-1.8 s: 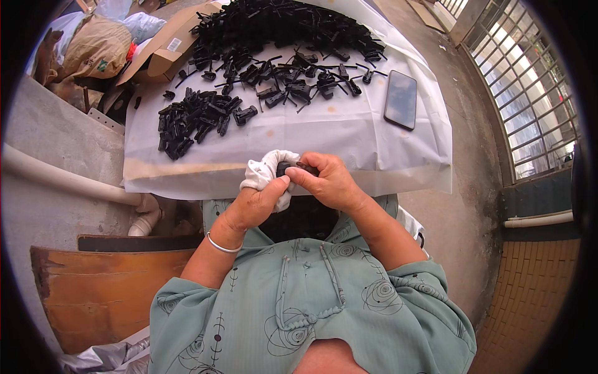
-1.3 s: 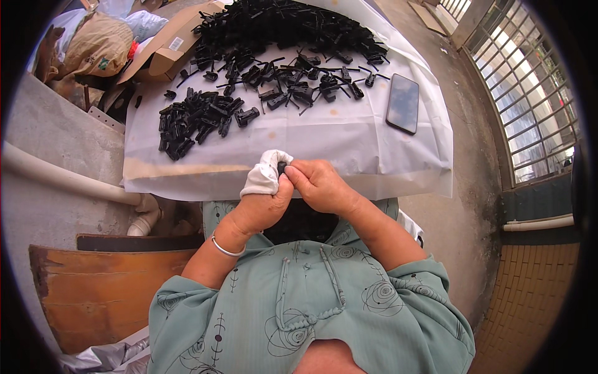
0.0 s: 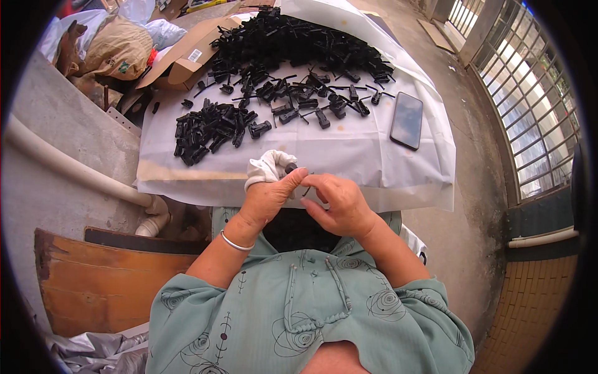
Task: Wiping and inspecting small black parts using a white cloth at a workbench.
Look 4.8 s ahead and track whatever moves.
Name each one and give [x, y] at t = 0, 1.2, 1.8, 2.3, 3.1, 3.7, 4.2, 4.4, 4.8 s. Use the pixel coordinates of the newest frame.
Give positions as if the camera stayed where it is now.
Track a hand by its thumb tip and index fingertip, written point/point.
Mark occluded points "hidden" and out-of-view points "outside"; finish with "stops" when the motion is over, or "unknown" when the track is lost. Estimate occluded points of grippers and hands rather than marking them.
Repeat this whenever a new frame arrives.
small trimming knife: hidden [325, 180] [316, 180] [308, 180] [303, 182] hidden hidden hidden hidden
black plastic part: [292, 171] [314, 180] [302, 179] [300, 179] [292, 178] [289, 174] hidden hidden hidden
black plastic part: [322, 119] [322, 119] [322, 119] [322, 119] [322, 119] [322, 119] [322, 119] [319, 120] [304, 175]
left hand: [303, 168]/[294, 161] [307, 197]/[312, 176] [301, 188]/[303, 169] [303, 187]/[302, 166] [295, 185]/[302, 175] [291, 183]/[300, 174] [246, 139]/[238, 107] [276, 159]/[275, 136] [296, 170]/[305, 167]
right hand: [312, 187]/[318, 172] [308, 181]/[312, 172] [307, 188]/[310, 195] [307, 181]/[304, 192] [305, 186]/[310, 192] [299, 175]/[303, 187] [323, 130]/[332, 128] [321, 130]/[329, 122] [314, 181]/[307, 160]

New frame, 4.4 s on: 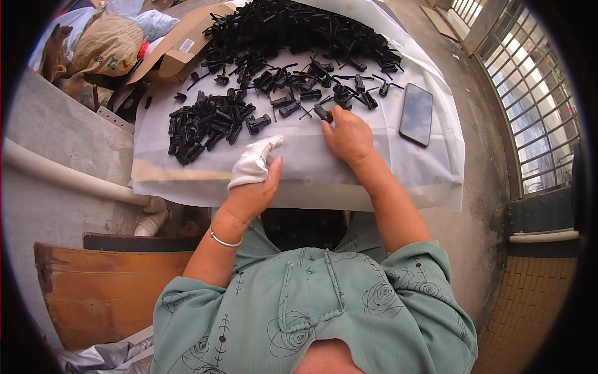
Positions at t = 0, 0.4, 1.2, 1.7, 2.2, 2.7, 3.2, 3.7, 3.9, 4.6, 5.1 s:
small trimming knife: hidden hidden hidden [320, 177] [307, 177] [316, 151] [322, 132] [324, 167] hidden hidden hidden
black plastic part: [323, 113] [309, 178] [301, 176] [288, 161] [296, 173] [272, 158] hidden hidden hidden hidden hidden
black plastic part: [310, 95] [310, 95] [310, 95] [310, 95] [310, 95] [310, 95] [298, 121] [317, 176] [306, 171] [306, 167] [302, 176]
left hand: [278, 156]/[276, 132] [300, 169]/[308, 166] [303, 180]/[303, 164] [291, 163]/[290, 148] [297, 179]/[303, 164] [276, 163]/[279, 143] [278, 162]/[272, 143] [308, 178]/[312, 163] [304, 178]/[306, 162] [305, 177]/[306, 162] [299, 179]/[302, 162]
right hand: [324, 123]/[333, 113] [319, 180]/[310, 158] [307, 172]/[315, 183] [313, 183]/[312, 179] [308, 179]/[313, 185] [294, 161]/[301, 167] [315, 134]/[320, 140] [310, 167]/[322, 168] [311, 172]/[318, 177] [311, 171]/[313, 185] [304, 177]/[307, 190]

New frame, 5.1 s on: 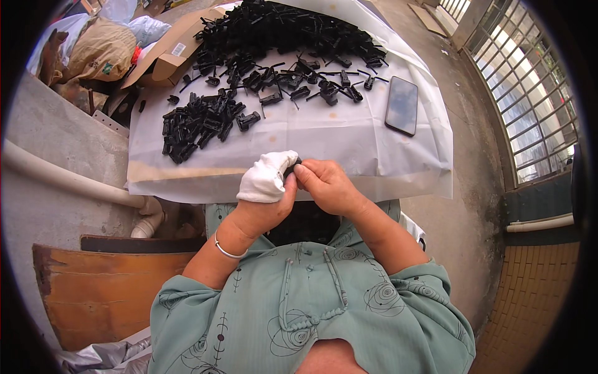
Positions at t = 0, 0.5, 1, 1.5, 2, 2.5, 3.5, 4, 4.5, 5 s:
small trimming knife: hidden [308, 172] [303, 168] hidden hidden hidden [294, 161] [305, 162] hidden hidden
black plastic part: [292, 168] [278, 155] [285, 169] [275, 170] [234, 141] stops
black plastic part: [300, 93] [300, 93] [300, 93] [300, 93] [303, 94] [301, 151] [285, 155] [286, 160] [276, 162] hidden
left hand: [290, 173]/[292, 156] [281, 161]/[281, 143] [289, 180]/[295, 163] [278, 176]/[283, 160] [266, 156]/[265, 135] [298, 163]/[301, 152] [290, 165]/[287, 151] [288, 171]/[297, 156] [281, 172]/[284, 156] [236, 153]/[230, 134]
right hand: [294, 170]/[298, 184] [301, 178]/[301, 170] [295, 177]/[300, 181] [285, 173]/[291, 181] [305, 110]/[311, 109] [303, 166]/[312, 166] [296, 163]/[297, 170] [295, 166]/[300, 166] [285, 169]/[291, 176] [278, 110]/[279, 101]

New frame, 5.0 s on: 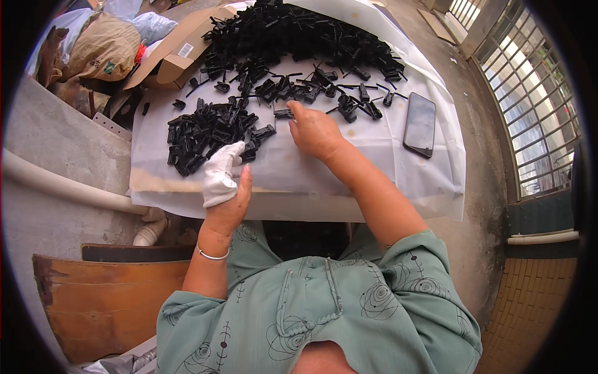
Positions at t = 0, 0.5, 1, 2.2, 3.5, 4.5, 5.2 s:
small trimming knife: hidden hidden hidden [324, 165] [314, 156] hidden hidden
black plastic part: [284, 114] [291, 129] [287, 166] [325, 158] [303, 142] [306, 159] hidden
left hand: [248, 168]/[242, 147] [270, 161]/[276, 154] [274, 158]/[286, 161] [312, 157]/[308, 141] [297, 153]/[293, 137] [296, 170]/[303, 155] [197, 87]/[194, 71]
right hand: [292, 121]/[293, 110] [303, 136]/[303, 116] [301, 158]/[286, 151] [308, 165]/[314, 161] [308, 161]/[307, 166] [301, 165]/[308, 175] [309, 163]/[315, 168]

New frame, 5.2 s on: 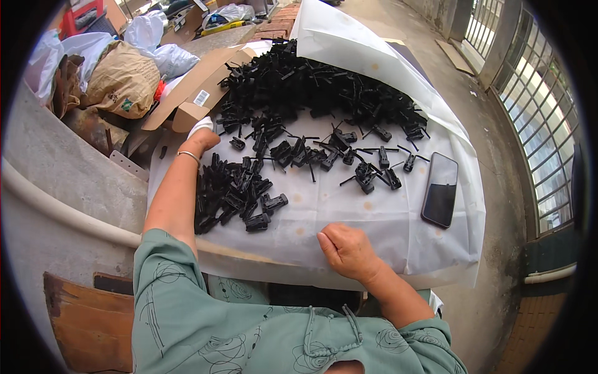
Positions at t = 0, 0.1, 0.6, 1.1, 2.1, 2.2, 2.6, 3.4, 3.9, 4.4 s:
bunch of black plastic parts: [245, 122] [248, 120] [321, 159] [381, 196] [364, 186] stops
black plastic part: hidden hidden hidden hidden hidden hidden hidden [291, 236] [291, 239] [304, 283]
left hand: [214, 135]/[212, 117] [225, 131]/[220, 111] [306, 144]/[314, 123] [331, 194]/[337, 173] [290, 268]/[294, 259] [272, 251]/[271, 232] [227, 143]/[233, 132] [309, 177]/[315, 175] [305, 285]/[314, 276] [298, 297]/[298, 279]
right hand: [321, 235]/[327, 240] [320, 237]/[325, 241] [315, 235]/[322, 237] [363, 218]/[369, 221] [334, 208]/[338, 204] [326, 215]/[329, 209] [325, 248]/[324, 244] [342, 233]/[344, 226] [325, 272]/[326, 270] [299, 319]/[300, 318]

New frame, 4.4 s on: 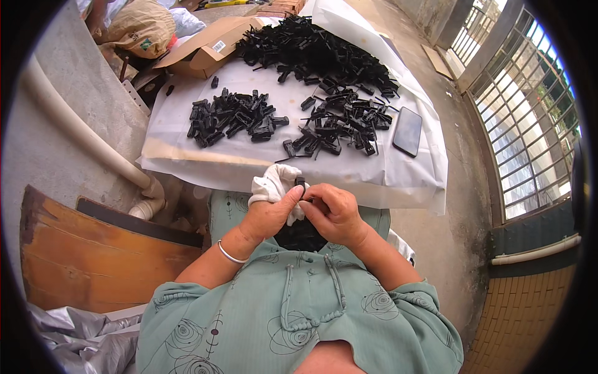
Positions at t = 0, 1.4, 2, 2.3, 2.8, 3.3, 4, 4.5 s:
black plastic part: [290, 148] [290, 148] [290, 148] [290, 148] [290, 148] [308, 151] [298, 168] [309, 175]
left hand: [299, 188]/[298, 174] [301, 179]/[298, 162] [301, 197]/[310, 184] [296, 194]/[304, 182] [245, 130]/[238, 101] [270, 156]/[275, 153] [295, 165]/[296, 152] [309, 184]/[307, 169]
right hand: [301, 207]/[304, 199] [308, 200]/[307, 190] [311, 192]/[313, 195] [300, 190]/[303, 196] [303, 158]/[307, 156] [313, 160]/[314, 157] [296, 186]/[306, 172] [312, 171]/[315, 179]

